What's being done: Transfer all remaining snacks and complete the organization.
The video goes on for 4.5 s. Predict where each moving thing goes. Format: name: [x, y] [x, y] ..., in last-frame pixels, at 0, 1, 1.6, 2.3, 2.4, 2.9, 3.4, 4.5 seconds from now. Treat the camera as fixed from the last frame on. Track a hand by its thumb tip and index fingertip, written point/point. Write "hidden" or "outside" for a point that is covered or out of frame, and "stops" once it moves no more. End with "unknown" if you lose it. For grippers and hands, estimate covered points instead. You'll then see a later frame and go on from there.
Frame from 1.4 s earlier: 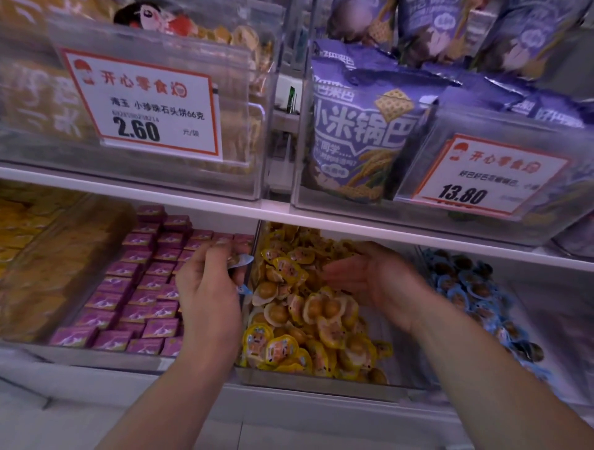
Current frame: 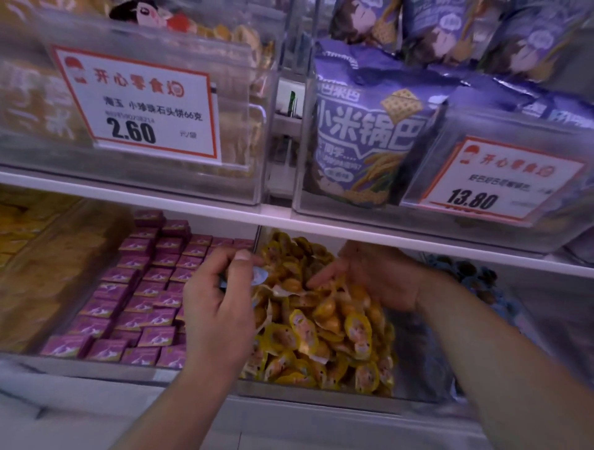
handful of blue snack cups: [253, 276] [254, 277] [254, 275] [312, 349] [329, 352] [413, 340] [499, 327] hidden
left hand: [238, 253]/[261, 264] [235, 251]/[261, 261] [238, 251]/[262, 263] [336, 318]/[333, 333] [354, 331]/[344, 342] [417, 327]/[418, 295] [471, 402]/[491, 373] [356, 373]/[353, 313]
right hand: [331, 260]/[315, 285] [333, 280]/[340, 261] [327, 280]/[317, 267] [304, 306]/[308, 295] [306, 308]/[307, 300] [403, 278]/[368, 293] [498, 294]/[486, 308] [455, 370]/[433, 343]

